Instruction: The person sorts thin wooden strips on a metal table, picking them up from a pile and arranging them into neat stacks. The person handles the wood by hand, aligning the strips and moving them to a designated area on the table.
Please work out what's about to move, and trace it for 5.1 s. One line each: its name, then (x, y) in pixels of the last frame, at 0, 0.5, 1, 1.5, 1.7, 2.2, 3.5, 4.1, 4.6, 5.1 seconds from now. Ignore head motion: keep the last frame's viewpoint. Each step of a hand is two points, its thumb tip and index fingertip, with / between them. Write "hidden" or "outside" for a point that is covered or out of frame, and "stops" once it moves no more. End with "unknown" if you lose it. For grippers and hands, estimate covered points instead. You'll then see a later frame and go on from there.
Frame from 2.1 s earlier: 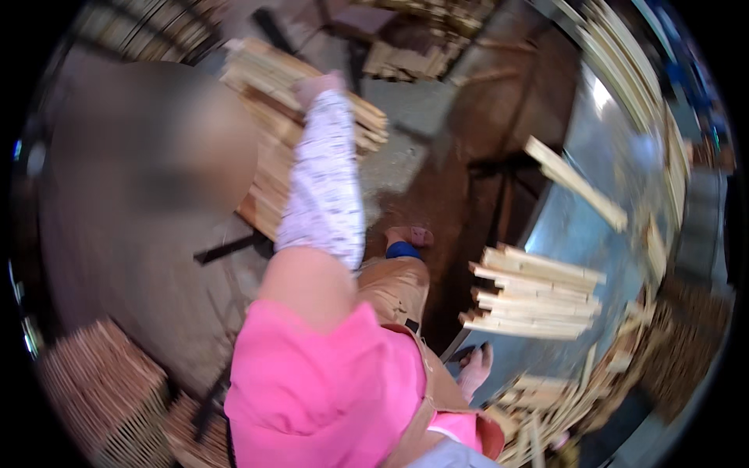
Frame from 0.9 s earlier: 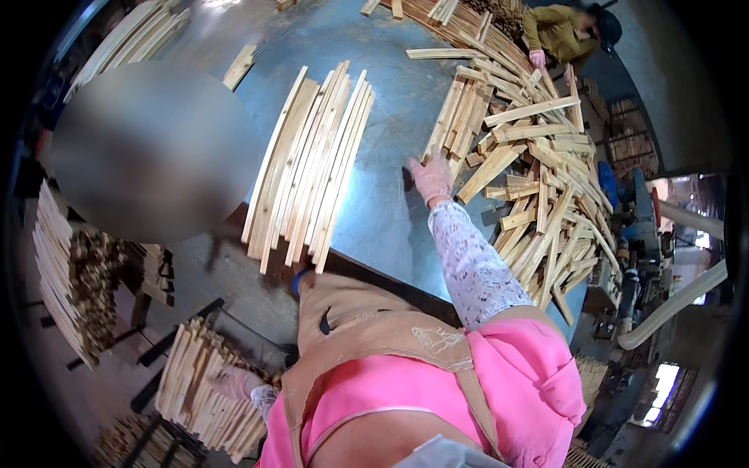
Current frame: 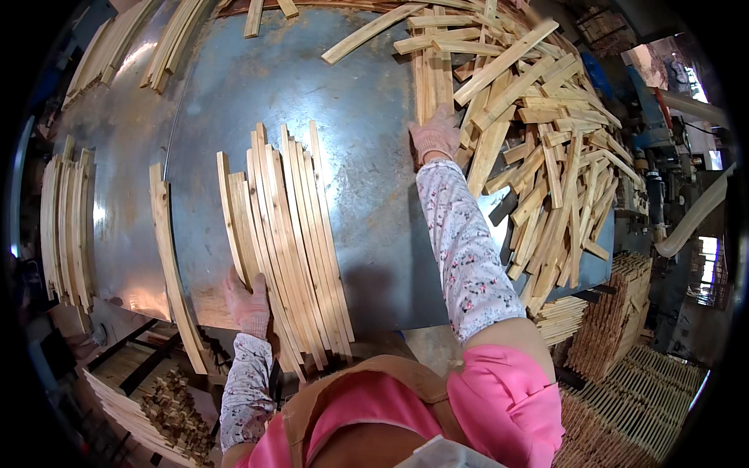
row of aligned wooden strips: (284, 246) (284, 246) (284, 246) (284, 246) (284, 246) (284, 246) (284, 246) (284, 246) (309, 250) (299, 247)
thin wooden strip: hidden (443, 214) (457, 249) (446, 252) (434, 243) (381, 36) hidden hidden hidden hidden
thin wooden strip: hidden (427, 172) (411, 216) (231, 260) (235, 251) (235, 253) (242, 251) (256, 254) (252, 240) (260, 263)
thin wooden strip: (421, 76) (368, 172) (354, 189) (354, 189) (354, 189) (354, 189) (354, 189) hidden hidden hidden
thin wooden strip: (433, 76) (387, 188) (387, 188) (387, 188) (387, 188) (387, 188) (396, 205) (370, 230) (368, 233) (365, 235)
thin wooden strip: (445, 73) (416, 171) (416, 171) (416, 171) (416, 171) (416, 171) (426, 161) hidden hidden hidden
left hand: (260, 274)/(230, 265) (382, 274)/(350, 239) (422, 248)/(421, 247) (247, 306)/(237, 296) (253, 300)/(250, 293) (256, 305)/(246, 299) (259, 288)/(247, 283) (268, 300)/(263, 283) (273, 300)/(249, 277) (272, 299)/(250, 279)
right hand: (414, 126)/(449, 107) (441, 255)/(431, 228) (480, 282)/(449, 267) (450, 291)/(432, 294) (431, 299)/(426, 293) (400, 60)/(389, 74) (387, 219)/(421, 191) (386, 267)/(383, 250) (376, 237)/(374, 247) (314, 142)/(314, 127)

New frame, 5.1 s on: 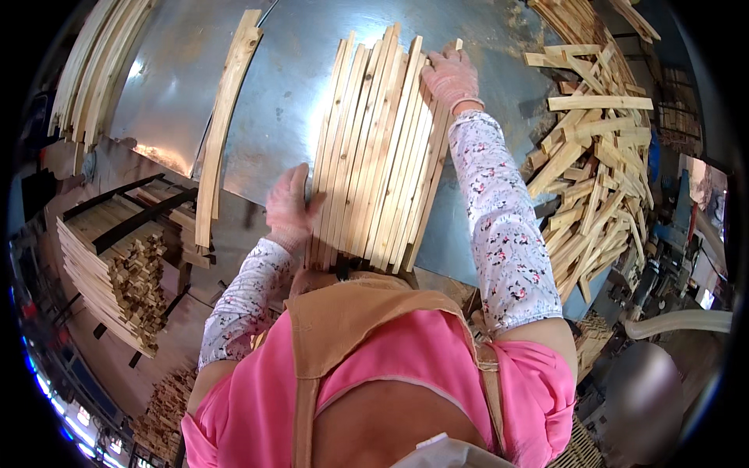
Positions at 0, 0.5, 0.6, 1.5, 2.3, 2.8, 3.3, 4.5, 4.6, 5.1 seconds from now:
row of aligned wooden strips: (377, 152) (367, 155) (371, 151) (371, 165) (371, 165) (371, 165) (379, 184) (379, 161) (376, 154) (377, 149)
thin wooden strip: (419, 158) (427, 157) (437, 156) (351, 139) (311, 157) (307, 162) (329, 183) hidden hidden hidden
thin wooden strip: hidden hidden hidden (250, 119) (248, 120) (257, 111) (232, 164) hidden hidden hidden
thin wooden strip: hidden hidden hidden hidden hidden hidden hidden (375, 144) (374, 134) (427, 139)
left hand: (320, 192)/(306, 164) (370, 56)/(364, 45) (371, 56)/(365, 47) (258, 82)/(276, 77) (260, 136)/(240, 113) (267, 129)/(254, 99) (350, 168)/(331, 136) (404, 31)/(410, 12) (391, 24)/(402, 5) (361, 46)/(358, 26)
right hand: (428, 67)/(431, 55) (400, 151)/(406, 146) (415, 149)/(412, 144) (453, 178)/(448, 159) (303, 97)/(302, 69) (461, 183)/(473, 174) (435, 166)/(443, 159) (349, 162)/(384, 131) (347, 158)/(363, 147) (424, 123)/(415, 128)

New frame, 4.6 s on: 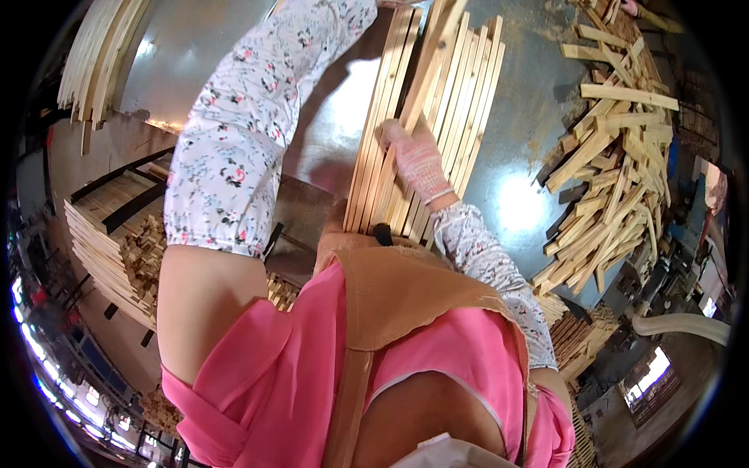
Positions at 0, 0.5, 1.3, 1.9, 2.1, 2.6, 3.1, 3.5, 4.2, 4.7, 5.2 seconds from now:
row of aligned wooden strips: (424, 126) (415, 122) (444, 145) (444, 145) (444, 145) (444, 145) (422, 136) (420, 125) (417, 110) stops
thin wooden strip: (413, 105) (473, 115) (477, 97) (423, 166) (399, 166) (323, 99) (278, 92) (281, 106) hidden hidden hidden
thin wooden strip: hidden (387, 116) (418, 74) (373, 124) (382, 144) (318, 99) (270, 93) (273, 105) hidden hidden hidden
thin wooden strip: hidden hidden hidden hidden hidden hidden hidden hidden (576, 147) (513, 169) (441, 121)
left hand: outside (398, 16)/outside outside outside outside (318, 141)/(287, 113) (276, 126)/(241, 90) (382, 159)/(360, 123) (530, 187)/(518, 170) (513, 210)/(498, 190) (521, 171)/(514, 147)
right hand: (383, 129)/(398, 118) (470, 99)/(458, 102) (483, 115)/(450, 110) (418, 173)/(407, 170) (395, 194)/(384, 182) (452, 122)/(460, 76) (449, 174)/(463, 158) (439, 164)/(455, 150) (538, 193)/(547, 184) (568, 204)/(569, 192) (593, 179)/(606, 169)

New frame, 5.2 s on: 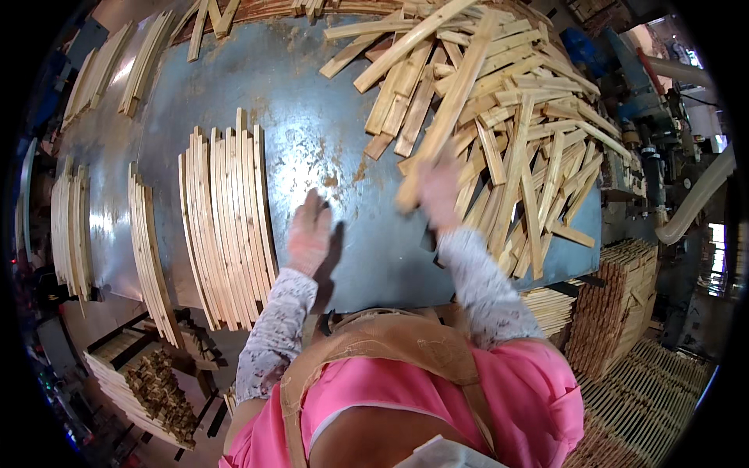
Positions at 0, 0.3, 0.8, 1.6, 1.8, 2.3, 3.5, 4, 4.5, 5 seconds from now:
thin wooden strip: (448, 111) (339, 153) (273, 190) hidden hidden hidden hidden hidden hidden hidden
thin wooden strip: (415, 41) (415, 41) (364, 97) (269, 191) (267, 187) (267, 187) hidden hidden hidden hidden
thin wooden strip: (374, 27) (374, 27) (374, 27) (374, 27) (381, 25) (333, 124) (265, 225) hidden hidden hidden
thin wooden strip: hidden hidden hidden hidden hidden (411, 82) (298, 195) hidden hidden hidden
thin wooden strip: hidden hidden hidden hidden hidden hidden hidden (586, 307) (522, 333) (521, 329)
left hand: (324, 215)/(313, 198) (308, 234)/(302, 237) (322, 201)/(293, 178) (298, 238)/(276, 215) (315, 223)/(297, 197) (330, 175)/(333, 165) (275, 250)/(282, 227) (399, 244)/(388, 201) (438, 283)/(436, 249) (541, 266)/(562, 240)
right hand: (414, 159)/(431, 134) (387, 107)/(394, 97) (358, 114)/(359, 120) (385, 30)/(381, 42) (397, 19)/(386, 31) (401, 82)/(424, 73) (359, 206)/(351, 166) (545, 362)/(559, 359) (508, 332)/(503, 333) (495, 334)/(492, 330)

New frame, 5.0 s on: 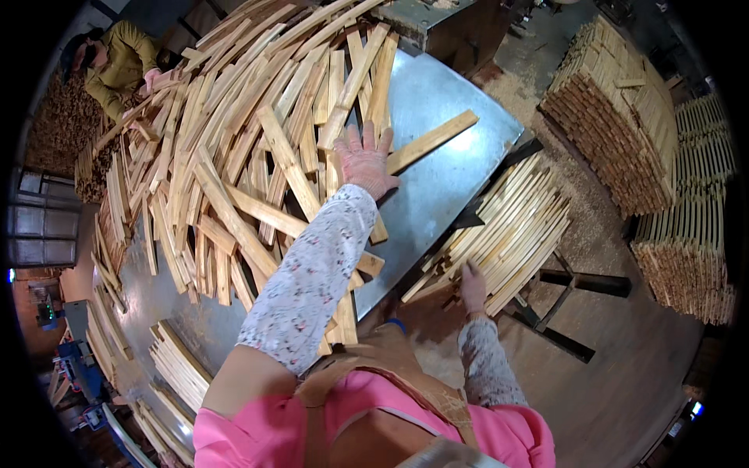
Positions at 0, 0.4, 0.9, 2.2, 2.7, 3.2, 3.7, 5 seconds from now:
thin wooden strip: (421, 146) (382, 82) (203, 259) (186, 219) (197, 344) (196, 359) hidden hidden
small bunch of wooden strips: hidden hidden (362, 83) (283, 263) (205, 337) (207, 357) (200, 368) hidden
thin wooden strip: hidden hidden (276, 234) (276, 234) (276, 234) (276, 234) (274, 194) (487, 211)
pair of wooden strips: hidden hidden hidden hidden hidden (218, 241) (218, 241) (284, 235)
left hand: (392, 176)/(384, 134) (350, 166)/(345, 135) (217, 265)/(227, 249) (234, 271)/(227, 260) (243, 365)/(226, 367) (239, 378)/(213, 375) (235, 346)/(218, 341) (299, 249)/(301, 235)
right hand: (464, 265)/(467, 260) (430, 240)/(435, 222) (350, 109)/(377, 90) (340, 356)/(348, 324) (277, 391)/(279, 379) (256, 301)/(252, 271) (325, 257)/(321, 220) (470, 228)/(482, 227)

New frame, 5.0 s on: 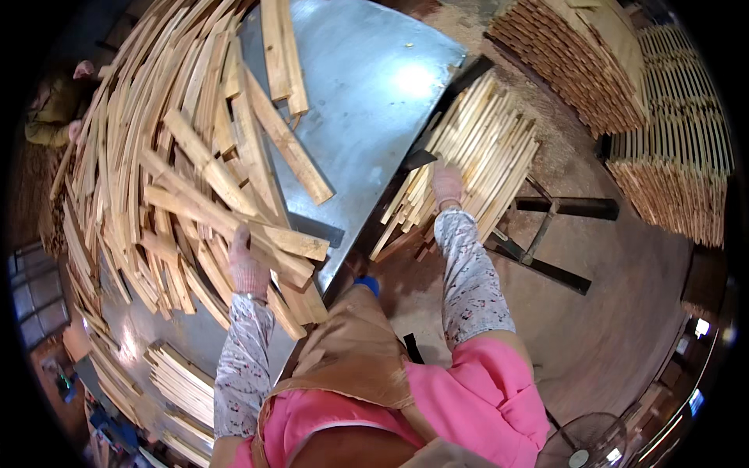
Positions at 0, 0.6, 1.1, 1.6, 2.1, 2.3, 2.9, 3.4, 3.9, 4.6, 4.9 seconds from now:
pair of wooden strips: (228, 222) (164, 302) (186, 347) (191, 371) (191, 371) hidden hidden hidden hidden hidden hidden
thin wooden strip: hidden hidden (137, 258) (141, 258) (188, 349) (183, 371) hidden hidden hidden hidden hidden
thin wooden strip: hidden (233, 176) (233, 176) (233, 176) (238, 137) (209, 187) (200, 350) hidden hidden hidden hidden
reddish wooden strip: hidden hidden hidden (198, 158) (198, 158) (208, 145) (234, 115) (198, 283) (227, 322) (228, 331) (228, 331)
thin wooden strip: hidden hidden hidden hidden hidden hidden hidden hidden hidden (158, 370) (87, 338)
left hand: (251, 230)/(250, 215) (204, 309)/(191, 294) (232, 362)/(212, 357) (204, 340)/(196, 331) (230, 365)/(213, 364) (224, 355)/(206, 353) (242, 373)/(221, 373) (275, 407)/(281, 407) (283, 388)/(289, 382) (199, 398)/(206, 389) (115, 366)/(120, 356)
right hand: (435, 166)/(448, 164) (405, 195)/(422, 169) (225, 348)/(214, 330) (192, 271)/(191, 253) (269, 189)/(273, 150) (241, 251)/(242, 229) (235, 141)/(240, 120) (230, 338)/(230, 318) (228, 367)/(220, 336) (238, 371)/(230, 351) (242, 350)/(234, 332)

